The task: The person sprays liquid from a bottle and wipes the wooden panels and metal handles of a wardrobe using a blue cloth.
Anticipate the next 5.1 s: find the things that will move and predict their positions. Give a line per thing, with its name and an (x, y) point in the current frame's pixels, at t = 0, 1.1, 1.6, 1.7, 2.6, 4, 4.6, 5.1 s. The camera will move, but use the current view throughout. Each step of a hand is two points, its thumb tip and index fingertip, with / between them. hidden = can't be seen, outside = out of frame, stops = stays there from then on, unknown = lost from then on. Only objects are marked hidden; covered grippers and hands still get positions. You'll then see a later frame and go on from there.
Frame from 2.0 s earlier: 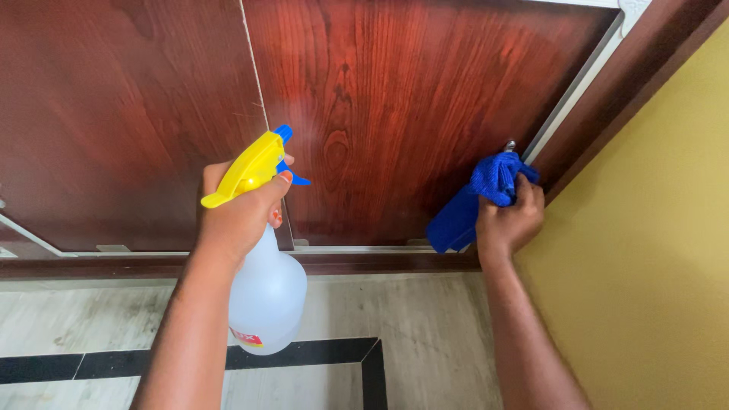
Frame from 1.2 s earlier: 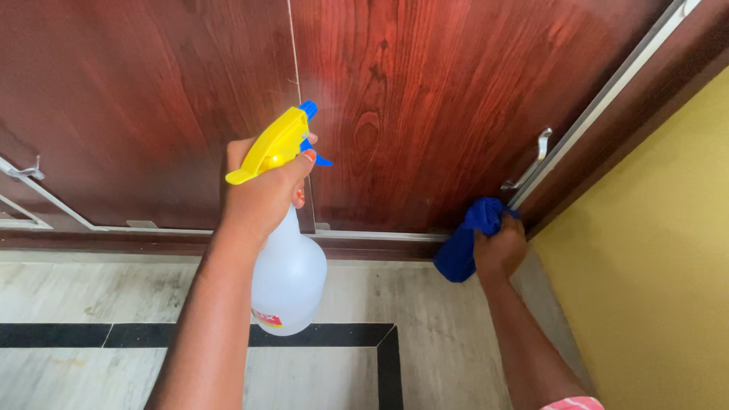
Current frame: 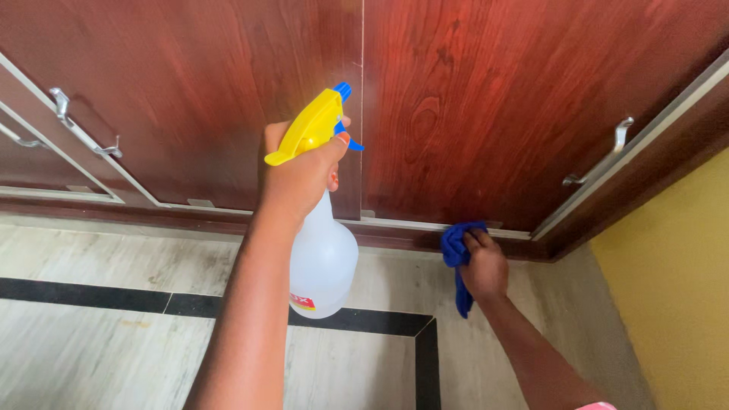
white spray bottle with yellow and blue trigger head: (319, 212) (230, 262) (175, 226) (173, 230) (93, 189) (83, 162) (17, 170) outside
blue cleaning cloth: (459, 256) (445, 74) (429, 87) (427, 92) (412, 36) (361, 22) (313, 83) (313, 67)
left hand: (346, 138)/(346, 127) (263, 144)/(266, 124) (196, 95)/(196, 72) (192, 104)/(199, 82) (129, 92)/(144, 74) (120, 81)/(131, 69) (61, 102)/(86, 89) outside/(17, 111)
right hand: (466, 260)/(465, 234) (437, 85)/(412, 10) (399, 82)/(363, 24) (398, 77)/(360, 16) (423, 43)/outside (335, 59)/outside (289, 94)/outside (279, 81)/outside

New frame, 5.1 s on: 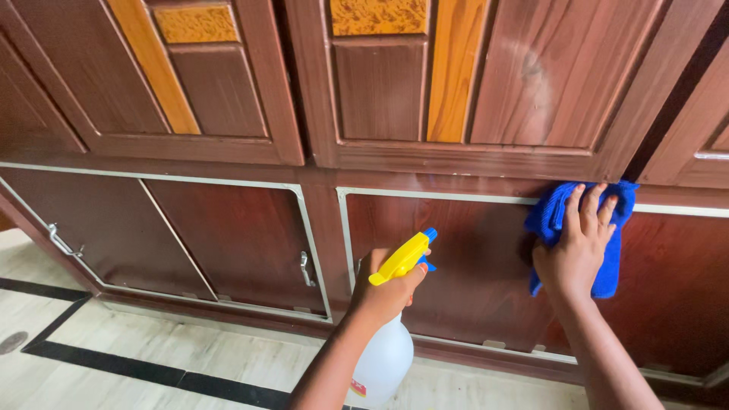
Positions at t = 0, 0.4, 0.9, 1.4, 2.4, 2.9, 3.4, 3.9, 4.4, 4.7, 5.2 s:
white spray bottle with yellow and blue trigger head: (388, 319) (367, 318) (345, 317) (339, 320) (328, 326) (325, 332) (348, 332) (369, 337) (386, 340) (391, 348) (382, 375)
blue cleaning cloth: (581, 233) (525, 225) (480, 231) (444, 225) (385, 219) (409, 234) (455, 249) (518, 259) (559, 271) (563, 271) (572, 271)
left hand: (423, 267)/(428, 257) (396, 266)/(400, 256) (375, 268)/(378, 259) (366, 276)/(369, 266) (350, 285)/(351, 275) (347, 292)/(345, 285) (374, 296)/(375, 285) (397, 298)/(400, 289) (411, 302)/(414, 293) (419, 310)/(412, 309) (403, 333)/(400, 329)
right hand: (539, 237)/(580, 184) (496, 236)/(517, 186) (445, 242)/(467, 193) (421, 225)/(420, 187) (346, 227)/(334, 196) (374, 249)/(355, 221) (424, 259)/(402, 229) (489, 275)/(472, 237) (534, 294)/(540, 244) (539, 291)/(546, 244) (545, 293)/(555, 246)

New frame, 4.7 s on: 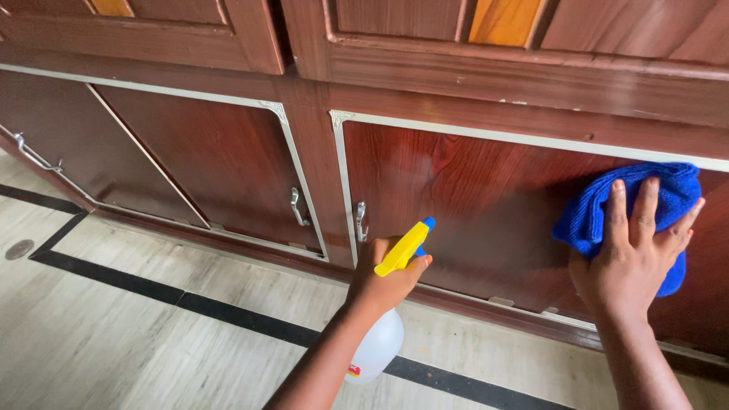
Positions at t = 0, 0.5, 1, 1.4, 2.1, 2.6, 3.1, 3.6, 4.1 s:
white spray bottle with yellow and blue trigger head: (385, 303) (372, 328) (368, 339) (369, 343) (355, 360) (348, 362) (354, 361) (359, 362) (358, 368)
blue cleaning cloth: (630, 222) (642, 222) (624, 214) (568, 193) (466, 186) (471, 204) (555, 239) (618, 265) (618, 274)
left hand: (425, 260)/(415, 258) (401, 282)/(398, 277) (386, 296)/(386, 287) (389, 303)/(390, 295) (375, 327)/(376, 317) (369, 326)/(371, 320) (372, 328)/(373, 318) (378, 326)/(380, 320) (380, 333)/(382, 328)
right hand: (584, 244)/(614, 183) (592, 247)/(626, 187) (575, 227)/(616, 176) (514, 214)/(535, 159) (438, 210)/(401, 160) (438, 219)/(406, 183) (518, 251)/(500, 215) (556, 283)/(597, 238) (583, 270)/(631, 246)

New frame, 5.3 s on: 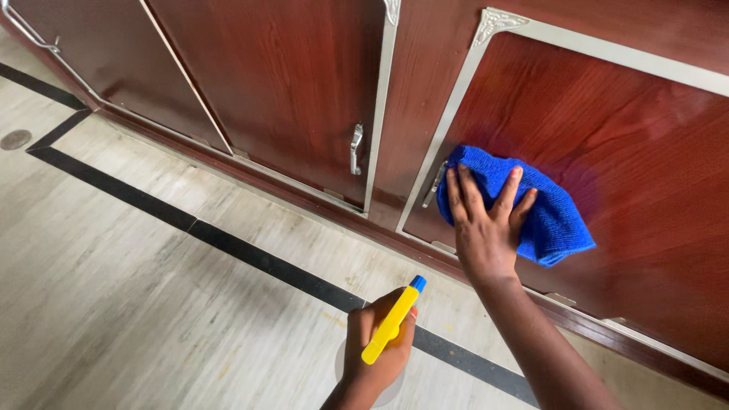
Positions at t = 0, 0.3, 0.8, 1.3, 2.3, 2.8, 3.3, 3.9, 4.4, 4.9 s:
white spray bottle with yellow and blue trigger head: (383, 344) (381, 343) (386, 349) (405, 345) (398, 344) (402, 328) (424, 308) (414, 306) (392, 319) (389, 334)
blue cleaning cloth: (515, 205) (546, 238) (656, 292) (668, 321) (495, 233) (530, 257) (644, 325) (662, 349) (551, 300) (490, 274)
left hand: (410, 312)/(412, 305) (407, 313)/(406, 302) (411, 317)/(412, 309) (431, 314)/(434, 310) (426, 314)/(426, 309) (427, 295)/(431, 284) (471, 289)/(452, 276) (454, 294)/(436, 270) (428, 306)/(417, 286) (429, 325)/(424, 312)
right hand: (466, 212)/(453, 171) (495, 245)/(477, 208) (606, 298)/(590, 258) (619, 323)/(651, 287) (444, 243)/(431, 207) (478, 262)/(457, 227) (593, 330)/(583, 292) (607, 348)/(607, 307) (510, 308)/(491, 267) (440, 280)/(426, 249)

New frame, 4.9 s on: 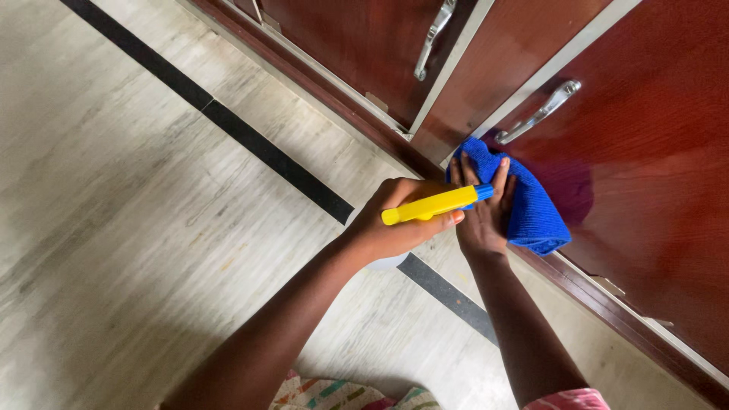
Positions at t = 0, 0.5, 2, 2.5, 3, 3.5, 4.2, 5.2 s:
white spray bottle with yellow and blue trigger head: (410, 222) (410, 229) (415, 241) (407, 242) (395, 243) (387, 242) (389, 244) (388, 226)
blue cleaning cloth: (513, 197) (559, 256) (517, 212) (544, 248) (504, 221) (476, 199) (534, 246) (600, 161)
left hand: (457, 220)/(451, 208) (453, 222)/(454, 208) (462, 242)/(461, 231) (453, 244)/(454, 229) (442, 240)/(444, 229) (429, 236)/(433, 223) (431, 233)/(430, 225) (443, 197)/(441, 189)
right hand: (457, 194)/(455, 158) (516, 255)/(504, 220) (474, 220)/(464, 188) (508, 254)/(491, 225) (467, 223)/(454, 200) (436, 206)/(429, 179) (505, 248)/(494, 211) (544, 173)/(539, 114)

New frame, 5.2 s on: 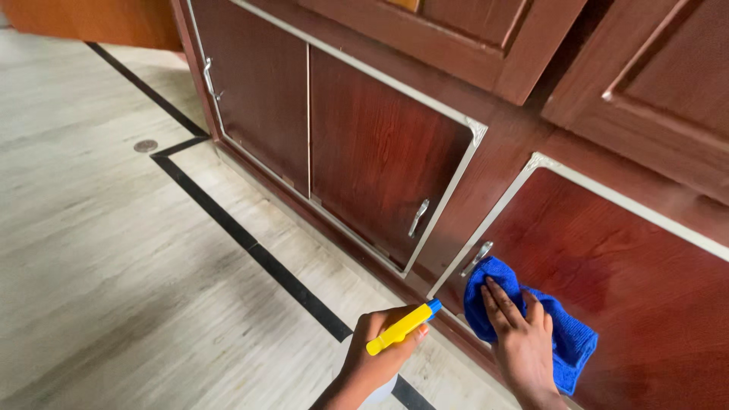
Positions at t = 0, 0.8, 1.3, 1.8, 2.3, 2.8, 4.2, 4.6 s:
white spray bottle with yellow and blue trigger head: (387, 347) (395, 320) (392, 327) (389, 334) (386, 348) (389, 349) (372, 359) (371, 366)
blue cleaning cloth: (530, 319) (573, 187) (567, 185) (531, 214) (515, 246) (503, 258) (479, 291) (477, 316)
left hand: (423, 329)/(423, 325) (438, 304)/(434, 294) (434, 305)/(433, 297) (429, 314)/(428, 309) (426, 327)/(423, 320) (425, 333)/(424, 323) (407, 342)/(405, 339) (407, 349)/(407, 339)
right hand: (498, 326)/(485, 285) (532, 195)/(517, 148) (514, 187)/(503, 144) (481, 218)/(467, 183) (468, 245)/(454, 217) (461, 260)/(445, 232) (443, 287)/(436, 260) (442, 310)/(435, 286)

